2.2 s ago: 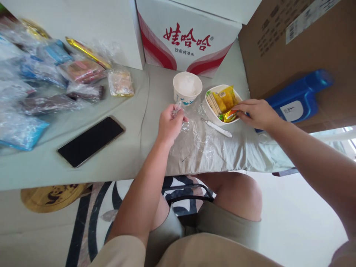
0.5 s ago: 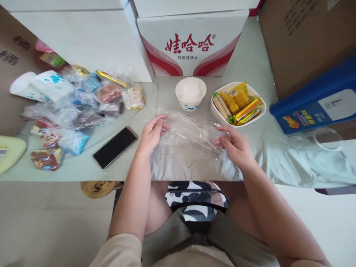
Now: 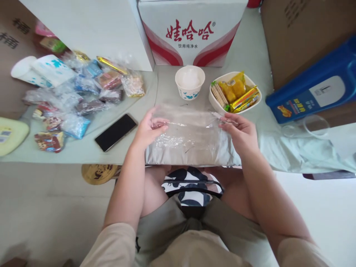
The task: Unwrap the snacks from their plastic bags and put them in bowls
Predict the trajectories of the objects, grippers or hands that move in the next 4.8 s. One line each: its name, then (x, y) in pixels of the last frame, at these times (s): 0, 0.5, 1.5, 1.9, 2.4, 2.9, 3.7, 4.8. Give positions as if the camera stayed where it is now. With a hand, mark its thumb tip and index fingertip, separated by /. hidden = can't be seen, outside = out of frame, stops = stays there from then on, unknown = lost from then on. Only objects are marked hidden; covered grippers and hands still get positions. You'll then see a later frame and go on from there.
clear plastic wrap: (186, 135) (192, 135) (198, 163) (195, 131) (200, 127) (196, 127) (196, 124) (189, 127)
left hand: (169, 126)/(163, 109) (167, 126)/(163, 113) (187, 125)/(183, 128) (166, 93)/(190, 102) (194, 113)/(187, 101) (190, 112)/(187, 103) (186, 115)/(182, 106) (182, 114)/(178, 109)
right hand: (222, 124)/(222, 116) (225, 127)/(224, 119) (200, 145)/(197, 135) (206, 121)/(206, 126) (212, 121)/(213, 123) (206, 124)/(207, 127) (210, 121)/(217, 105) (198, 130)/(202, 129)

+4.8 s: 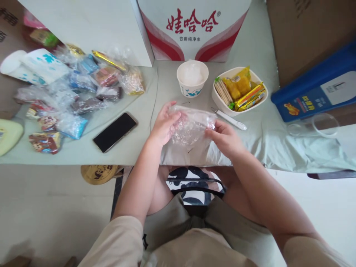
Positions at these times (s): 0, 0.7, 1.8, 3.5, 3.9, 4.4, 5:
clear plastic wrap: (192, 126) (197, 127) (201, 110) hidden hidden hidden hidden
clear plastic wrap: (132, 82) (132, 82) (132, 82) (183, 104) (212, 127) (209, 112) (186, 102)
yellow cake packet: (133, 83) (133, 83) (133, 83) (178, 112) (200, 135) (208, 115) (185, 105)
left hand: (185, 113)/(180, 107) (185, 113)/(183, 120) (171, 109)/(170, 116) (168, 128)/(170, 114) (200, 144)/(199, 134) (210, 109)/(210, 111) (194, 113)/(186, 102)
right hand: (202, 130)/(205, 129) (217, 120)/(214, 129) (202, 110)/(210, 114) (168, 126)/(176, 120) (208, 123)/(216, 107) (214, 132)/(207, 119) (229, 128)/(226, 128)

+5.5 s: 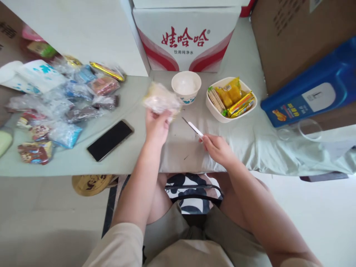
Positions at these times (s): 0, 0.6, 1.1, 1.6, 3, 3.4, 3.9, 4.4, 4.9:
clear plastic wrap: (162, 101) (200, 126) (191, 137) (181, 123) (182, 139) (173, 143) (167, 153) (177, 155) (192, 135)
yellow cake packet: (161, 102) (199, 129) (193, 143) (195, 122) (195, 125) (208, 124) (236, 89) stops
white utility knife: (195, 130) (215, 131) stops
left hand: (173, 111)/(161, 102) (189, 127)/(181, 106) (189, 124)/(187, 117) (172, 122)/(170, 113) (179, 124)/(175, 131) (159, 113)/(153, 128) (160, 115)/(152, 129) (171, 120)/(174, 136) (175, 124)/(172, 121)
right hand: (203, 134)/(200, 144) (212, 134)/(211, 126) (208, 143)/(205, 150) (207, 142)/(202, 133) (191, 145)/(189, 123) (217, 123)/(213, 122) (244, 110)/(251, 106) (194, 153)/(191, 145) (216, 128)/(219, 123)

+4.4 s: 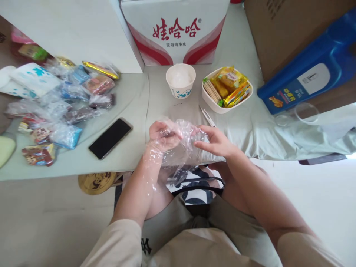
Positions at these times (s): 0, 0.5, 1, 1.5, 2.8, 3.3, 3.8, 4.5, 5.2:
clear plastic wrap: (175, 147) (189, 127) (184, 124) (187, 130) (193, 142) (193, 129) (194, 143) (195, 131) (203, 117)
left hand: (167, 114)/(171, 129) (171, 118)/(169, 115) (165, 112)/(150, 98) (165, 120)/(163, 111) (154, 101)/(182, 109) (188, 119)/(190, 117) (176, 117)/(178, 128) (190, 130)/(188, 124) (184, 116)/(177, 113)
right hand: (191, 144)/(189, 137) (212, 119)/(215, 113) (216, 122)/(229, 99) (220, 123)/(219, 110) (197, 135)/(197, 138) (203, 124)/(203, 121) (219, 120)/(216, 139) (201, 125)/(203, 126) (211, 123)/(217, 117)

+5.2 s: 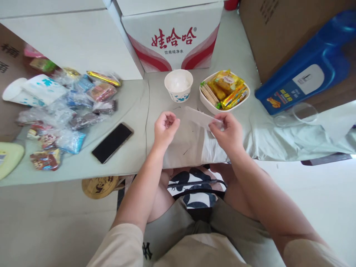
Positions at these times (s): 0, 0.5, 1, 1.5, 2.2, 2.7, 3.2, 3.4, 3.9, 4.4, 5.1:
clear plastic wrap: (201, 119) (173, 116) hidden hidden hidden hidden hidden hidden hidden hidden hidden
yellow cake packet: (227, 80) (227, 80) (227, 80) (227, 80) (227, 80) (227, 80) (227, 80) (227, 80) (234, 39) (232, 37) (232, 37)
white paper cup with blue print: (179, 85) (179, 85) (179, 85) (179, 85) (190, 53) (235, 46) (225, 40) (225, 40) hidden hidden hidden
white bowl of yellow snacks: (224, 91) (224, 91) (224, 91) (224, 91) (224, 91) (242, 91) (240, 84) (240, 85) (233, 50) stops
left hand: (183, 119)/(176, 117) (172, 111)/(169, 113) (189, 87)/(189, 83) (149, 71)/(153, 71) (183, 70)/(182, 69) (229, 52)/(226, 49) (214, 67)/(217, 59) (197, 118)/(194, 115) (183, 122)/(182, 122) (168, 128)/(166, 126) (131, 138)/(130, 135)
right hand: (210, 126)/(215, 120) (202, 128)/(201, 128) (187, 126)/(183, 133) (184, 131)/(180, 136) (229, 113)/(223, 107) (234, 112)/(232, 112) (229, 104)/(222, 104) (231, 109)/(226, 104) (219, 79)/(227, 62) (206, 96)/(205, 79) (44, 84)/(43, 86)

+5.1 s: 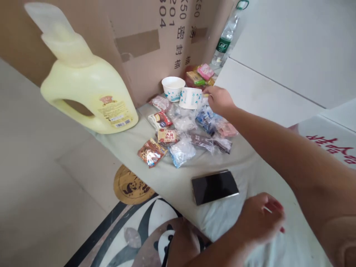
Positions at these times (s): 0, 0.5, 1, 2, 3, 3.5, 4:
translucent pink bowl: (196, 80) (193, 82) (192, 71) hidden (326, 182) stops
red and white snack packet: hidden hidden hidden hidden (207, 163) outside (345, 255)
pink snack packet: (205, 71) (205, 71) (201, 55) (197, 132) stops
green and orange snack packet: (197, 78) (197, 78) (188, 62) (215, 99) (215, 99) (215, 99) hidden
right hand: (211, 98)/(203, 95) (194, 85)/(199, 90) (197, 70)/(198, 74) unknown

